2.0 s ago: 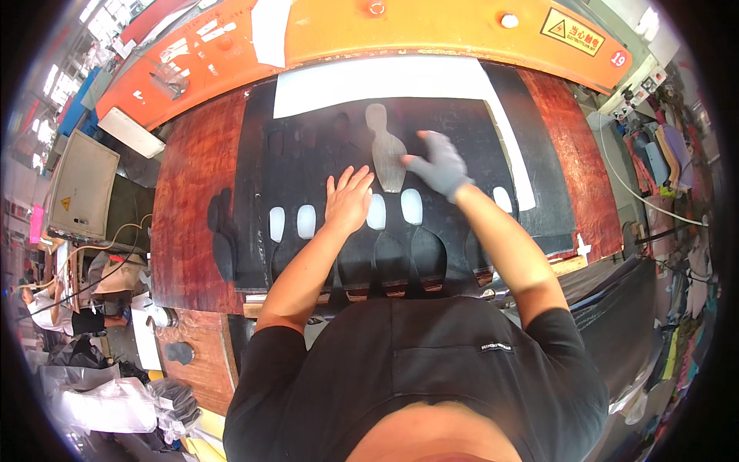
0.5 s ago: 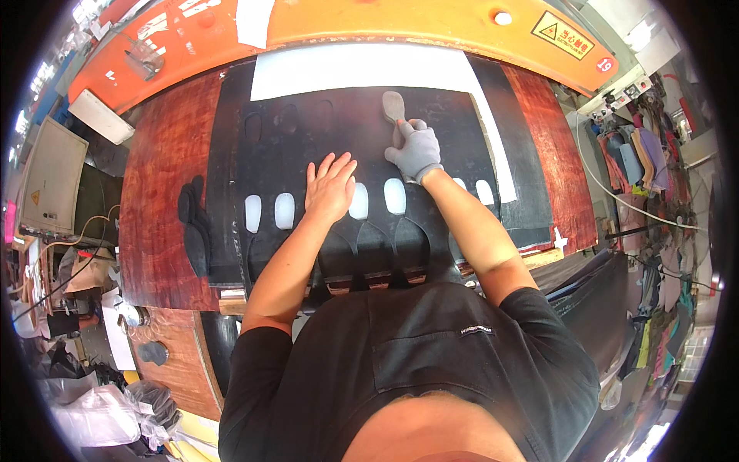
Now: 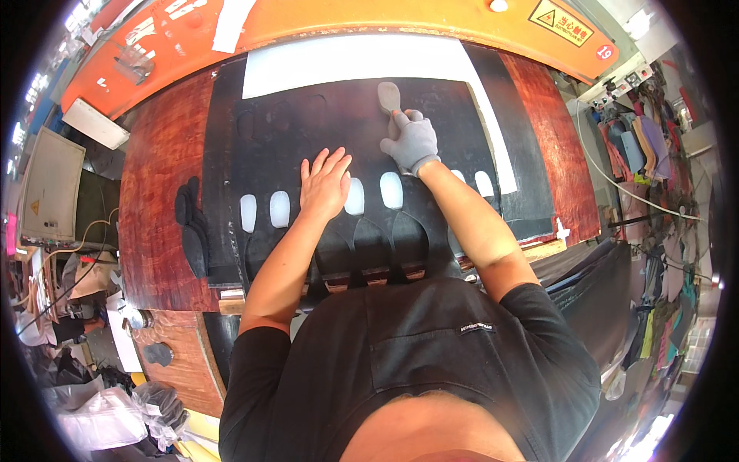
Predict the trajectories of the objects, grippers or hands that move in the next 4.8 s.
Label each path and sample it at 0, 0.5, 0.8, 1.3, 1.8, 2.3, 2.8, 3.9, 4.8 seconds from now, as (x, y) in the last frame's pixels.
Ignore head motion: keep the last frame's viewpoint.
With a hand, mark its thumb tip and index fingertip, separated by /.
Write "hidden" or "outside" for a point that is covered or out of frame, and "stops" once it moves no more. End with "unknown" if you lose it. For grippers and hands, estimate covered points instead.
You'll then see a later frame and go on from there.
sole-shaped metal cutting die: (395, 121) (405, 117) (405, 117) (405, 117) (405, 117) (405, 117) (405, 117) (405, 117) (434, 203)
black sheet with cut-outs: (360, 171) (360, 171) (360, 171) (391, 165) (381, 205) (368, 199) (388, 202) (376, 255) (376, 255)
red wooden sliding press table: (360, 163) (360, 163) (381, 145) (403, 149) (390, 183) (378, 176) (391, 175) (379, 226) (379, 226)
right hand: (387, 142)/(397, 112) (491, 181)/(498, 167) (521, 230)/(522, 229) (515, 206)/(516, 204) (551, 191)/(545, 190) (515, 199)/(516, 198) (519, 242)/(520, 245) (477, 306)/(494, 284) (450, 272)/(448, 248)

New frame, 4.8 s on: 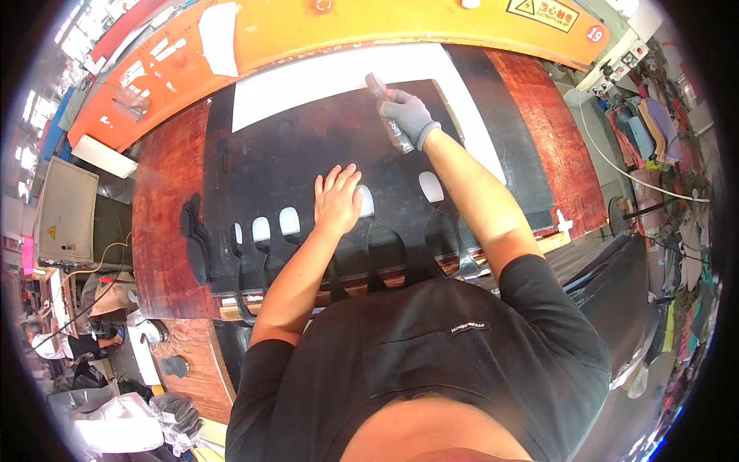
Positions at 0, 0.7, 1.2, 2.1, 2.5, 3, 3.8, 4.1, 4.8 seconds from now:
sole-shaped metal cutting die: (389, 113) (392, 122) (390, 119) (402, 134) (398, 134) (393, 118) stops
black sheet with cut-outs: (352, 179) (352, 179) (352, 179) (352, 179) (352, 179) (352, 179) (352, 179) (352, 179) (346, 156)
red wooden sliding press table: (360, 167) (360, 167) (360, 167) (360, 167) (360, 167) (360, 167) (360, 167) (360, 167) (371, 136)
right hand: (380, 109)/(380, 101) (385, 125)/(398, 112) (381, 131)/(392, 113) (365, 86)/(371, 80) (361, 85)/(368, 78) (391, 136)/(402, 102) (396, 148)/(395, 106) (461, 148)/(473, 125) (509, 192)/(512, 193)

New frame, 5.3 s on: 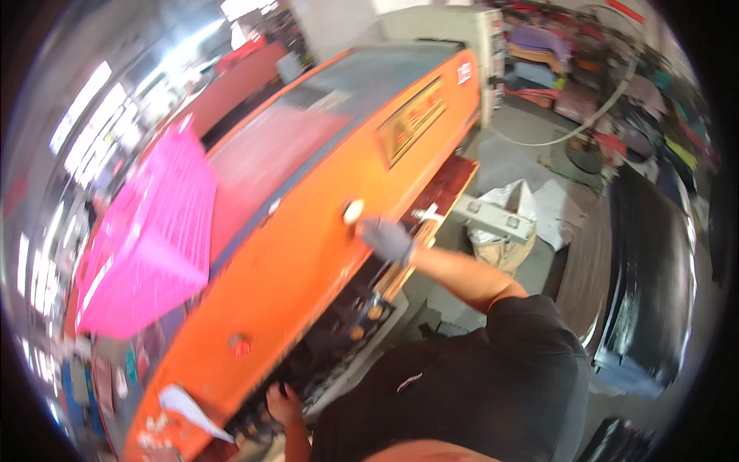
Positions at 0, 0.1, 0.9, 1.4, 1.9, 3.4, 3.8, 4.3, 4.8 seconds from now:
sole-shaped metal cutting die: (296, 282) (296, 282) (296, 282) (296, 282) (345, 328) (341, 324) (329, 333) (312, 323) (312, 323)
black sheet with cut-outs: (327, 335) (328, 346) (316, 356) (314, 389) (336, 409) (336, 409) (336, 409) (331, 397) (326, 393)
red wooden sliding press table: (352, 298) (356, 300) (333, 304) (324, 353) (347, 372) stops
left hand: (282, 383)/(273, 381) (282, 392)/(274, 390) (302, 409)/(294, 408) outside (360, 461)/(339, 452) unknown
right hand: (354, 234)/(355, 234) (369, 263)/(374, 263) (398, 290)/(404, 288) (437, 320)/(443, 311) (343, 381)/(332, 344) (349, 346)/(339, 320) (350, 345)/(332, 314) (370, 314)/(362, 303) (377, 321)/(368, 311)

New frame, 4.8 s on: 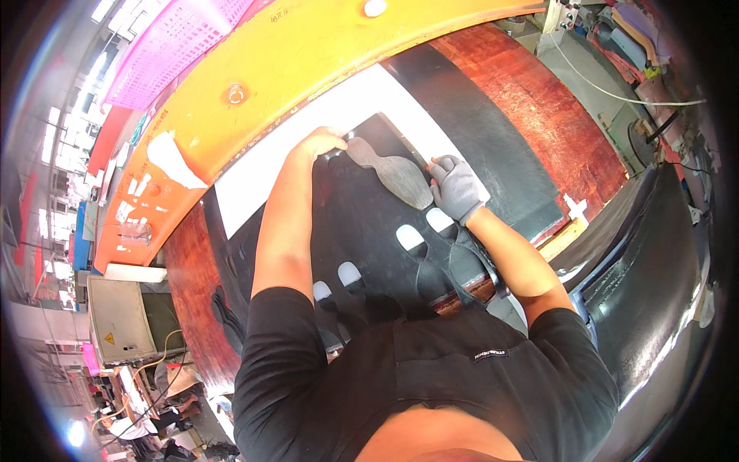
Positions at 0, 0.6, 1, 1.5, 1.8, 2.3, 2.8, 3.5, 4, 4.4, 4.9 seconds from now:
sole-shaped metal cutting die: (394, 173) (394, 173) (394, 173) (394, 173) hidden hidden hidden (440, 272) (509, 323) (548, 345) (559, 374)
black sheet with cut-outs: (352, 237) (347, 230) (338, 230) (344, 222) (354, 231) (364, 235) (357, 233) (372, 311) (387, 346) (397, 352) (390, 354)
red wooden sliding press table: (364, 208) (364, 208) (355, 203) (359, 190) (371, 194) (401, 206) (391, 200) (389, 272) (396, 312) (415, 320) (421, 322)
left hand: (344, 149)/(344, 138) (338, 148)/(336, 133) (346, 333)/(346, 323) (345, 302)/(339, 300) (328, 285)/(323, 290) (314, 265)/(310, 264) (318, 262)/(313, 267) (375, 369)/(368, 370) (391, 400)/(387, 400) (389, 403)/(383, 403) (364, 366)/(357, 363)
right hand: (435, 183)/(431, 169) (433, 176)/(431, 167) (499, 202)/(502, 191) (508, 215)/(513, 211) (510, 192)/(508, 191) (485, 212)/(492, 208) (487, 206)/(492, 204) (438, 272)/(458, 240) (511, 300)/(511, 272) (541, 331)/(559, 307) (540, 348)/(552, 335)

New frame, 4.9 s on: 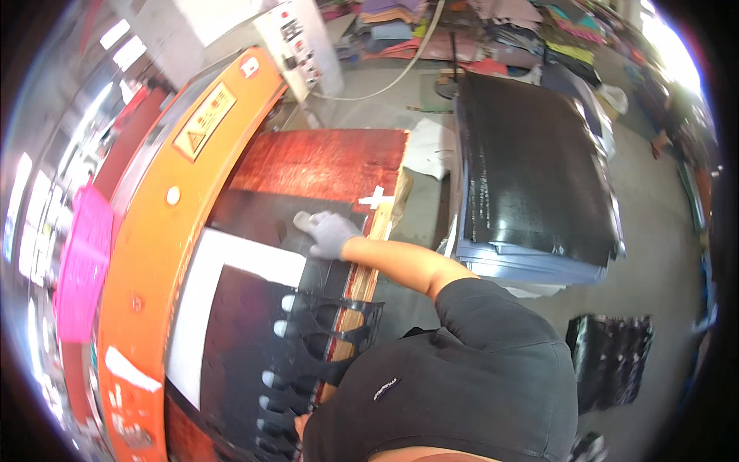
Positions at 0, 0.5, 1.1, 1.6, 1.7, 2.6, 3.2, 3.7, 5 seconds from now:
sole-shaped metal cutting die: (319, 229) (300, 240) stops
bunch of black cut sole pieces: hidden hidden hidden hidden hidden hidden (267, 307) (189, 245) (258, 349)
left hand: (319, 414)/(313, 416) (323, 419)/(320, 420) (301, 421)/(302, 420) (273, 380)/(278, 375) (271, 372)/(276, 366) (296, 322)/(302, 324) (280, 315)/(286, 314) (280, 357)/(291, 354) (277, 359)/(285, 346)
right hand: (314, 245)/(313, 230) (270, 253)/(276, 240) (280, 236)/(281, 223) (216, 270)/(214, 268) (258, 302)/(244, 302) (285, 297)/(269, 306) (291, 304)/(278, 296) (190, 241)/(191, 240) (283, 335)/(268, 327)

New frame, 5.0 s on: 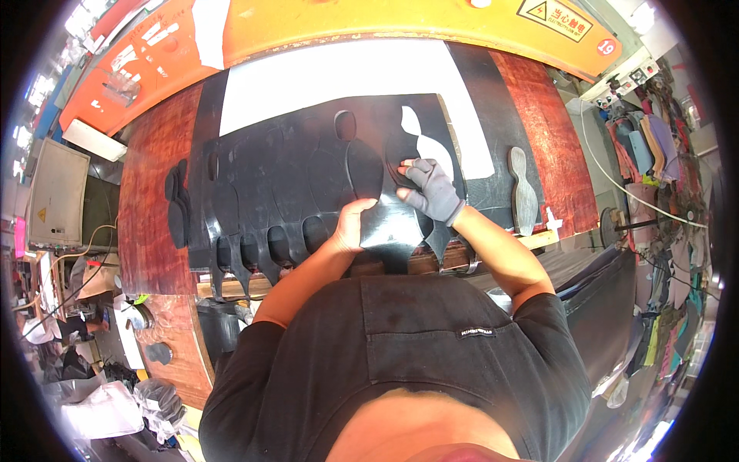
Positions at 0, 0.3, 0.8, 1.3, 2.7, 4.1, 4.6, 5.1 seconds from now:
bunch of black cut sole pieces: (367, 167) (396, 131) (364, 175) (375, 55) (321, 53) (239, 146) (207, 201) (221, 70)
left hand: (371, 198)/(393, 200) (371, 193)/(387, 197) (354, 186)/(374, 187) (304, 233)/(309, 228) (283, 240)/(292, 233) (248, 231)/(256, 221) (219, 231)/(226, 230) (219, 259)/(219, 249)
right hand: (402, 191)/(404, 169) (422, 138)/(428, 134) (370, 204)/(373, 182) (374, 76)/(371, 69) (334, 32)/(337, 32) (252, 145)/(250, 136) (236, 222)/(218, 215) (222, 57)/(225, 46)

